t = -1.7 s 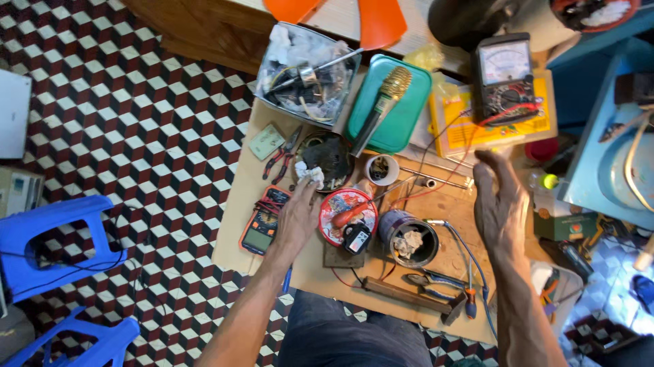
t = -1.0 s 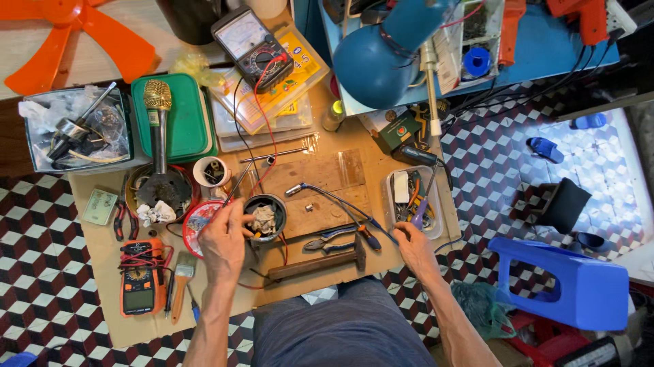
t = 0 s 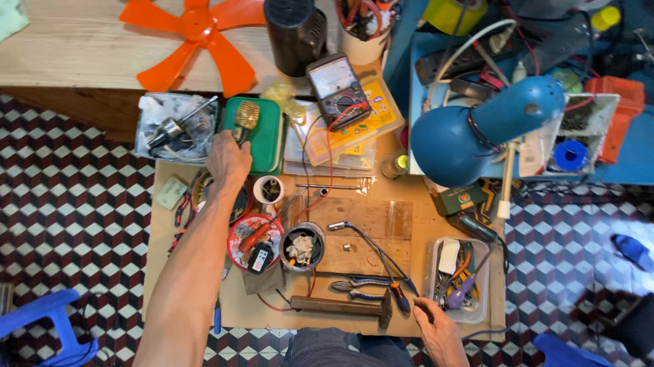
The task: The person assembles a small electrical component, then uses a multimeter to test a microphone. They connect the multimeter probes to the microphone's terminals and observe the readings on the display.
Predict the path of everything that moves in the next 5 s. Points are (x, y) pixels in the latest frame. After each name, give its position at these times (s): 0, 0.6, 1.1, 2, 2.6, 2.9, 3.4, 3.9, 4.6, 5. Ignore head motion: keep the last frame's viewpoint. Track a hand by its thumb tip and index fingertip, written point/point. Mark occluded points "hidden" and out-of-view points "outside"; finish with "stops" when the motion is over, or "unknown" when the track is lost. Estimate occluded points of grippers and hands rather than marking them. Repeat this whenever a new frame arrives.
microphone with gold mesh head: (242, 126) (409, 230) (423, 242) (396, 218) (391, 228) (324, 222) (239, 228) (302, 268) (310, 253) (310, 256)
left hand: (249, 143)/(230, 134) (410, 212)/(408, 224) (408, 216)/(413, 228) (405, 216)/(408, 228) (397, 237)/(404, 248) (328, 238)/(344, 245) (236, 237)/(248, 247) (297, 282)/(304, 292) (310, 268)/(300, 255) (306, 271)/(295, 252)
right hand: (416, 308)/(417, 301) (441, 282)/(463, 247) (437, 254)/(442, 232) (638, 215)/(651, 199) (434, 256)/(431, 236) (392, 247)/(387, 235) (339, 247)/(342, 234) (337, 252)/(340, 239) (328, 265)/(327, 249) (332, 268)/(329, 252)

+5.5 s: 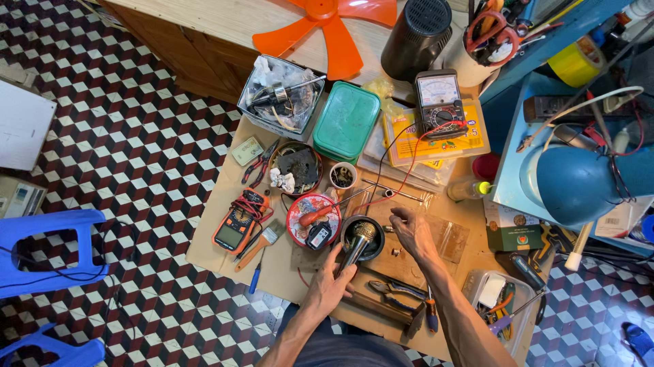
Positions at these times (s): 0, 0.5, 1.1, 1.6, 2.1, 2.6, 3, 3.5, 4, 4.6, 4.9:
microphone with gold mesh head: (357, 248) (361, 245) (415, 256) (419, 240) (402, 231) (411, 243) stops
round tin can with black rim: (363, 238) (366, 237) (417, 236) (417, 229) (410, 220) stops
orange digital multimeter: (240, 221) (240, 221) (240, 221) (240, 221) (240, 221) (251, 221) (238, 214) (55, 235) outside outside outside
left hand: (352, 264)/(339, 243) (360, 268)/(347, 251) (403, 277)/(392, 252) (417, 255)/(401, 237) (412, 228)/(393, 219) (240, 226)/(223, 236) (231, 218)/(223, 216) (80, 247)/(7, 196) outside outside outside
right hand: (394, 215)/(394, 209) (383, 228)/(382, 221) (441, 251)/(441, 241) (438, 229)/(441, 229) (442, 225)/(449, 213) (470, 272)/(482, 253) (437, 268)/(445, 253) (225, 288)/(239, 228) outside outside outside

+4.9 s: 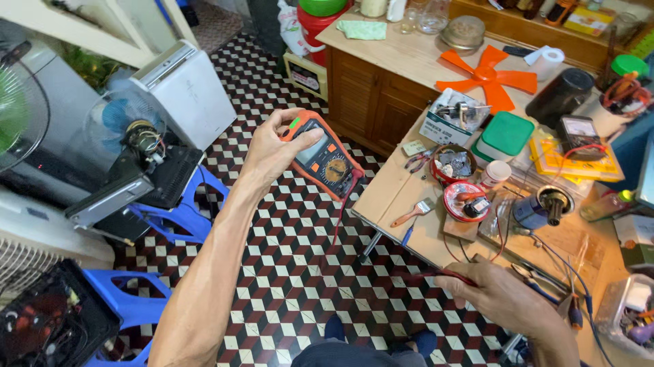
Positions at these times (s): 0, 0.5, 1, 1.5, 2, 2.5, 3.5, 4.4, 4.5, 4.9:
orange digital multimeter: (322, 156) (401, 234) (465, 248) (510, 233) (546, 220) (546, 234) (509, 213) (493, 153) (495, 149) (509, 132)
red test probe: (457, 276) hidden hidden hidden hidden hidden hidden hidden hidden (564, 276)
left hand: (317, 136)/(305, 115) (408, 187)/(409, 182) (486, 211)/(474, 209) (527, 201)/(515, 198) (557, 183)/(542, 181) (577, 218)/(549, 218) (532, 189)/(518, 200) (512, 137)/(500, 146) (514, 137)/(503, 139) (604, 227)/(587, 269)
right hand: (438, 281)/(446, 290) (442, 264)/(442, 250) (458, 270)/(468, 262) (507, 253)/(514, 254) (545, 239)/(553, 238) (536, 252)/(541, 240) (519, 244)/(530, 230) unknown

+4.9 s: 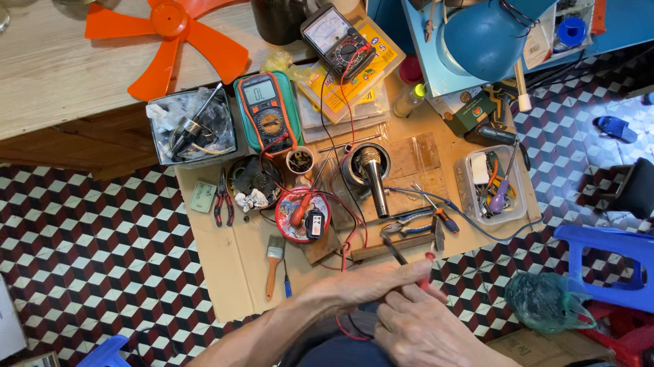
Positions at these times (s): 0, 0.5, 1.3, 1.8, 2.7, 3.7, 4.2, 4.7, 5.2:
microphone with gold mesh head: (374, 181) (374, 181) (367, 191) (356, 181) (348, 179) (361, 174) stops
red test probe: (426, 273) (446, 272) (486, 270) (406, 199) (508, 195) (405, 172) (407, 175) (405, 181) (402, 181)
black test probe: (395, 254) (439, 265) (463, 249) (385, 193) (355, 201) (339, 199) stops
left hand: (429, 264)/(441, 302) (447, 303)/(434, 294) (383, 228)/(385, 208) (370, 189)/(356, 159) (357, 183)/(342, 155) (351, 182)/(348, 159) (350, 179)/(355, 164) (351, 179)/(356, 165) (355, 178)/(358, 165)
right hand: (391, 317)/(390, 305) (443, 287)/(426, 274) (475, 271)/(467, 240) (397, 203)/(387, 188) (510, 190)/(516, 167) (396, 167)/(388, 159) (397, 169)/(392, 167) (387, 175)/(383, 169) (383, 176)/(380, 169)

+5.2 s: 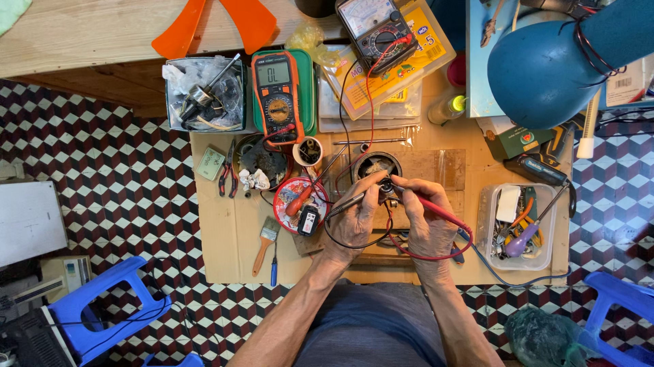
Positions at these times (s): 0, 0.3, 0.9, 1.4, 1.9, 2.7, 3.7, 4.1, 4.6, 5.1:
red test probe: (429, 205) (427, 204) (423, 204) (420, 203) stops
right hand: (409, 193)/(407, 184) (407, 192)/(406, 183) (399, 193)/(401, 182) (395, 191)/(398, 180) stops

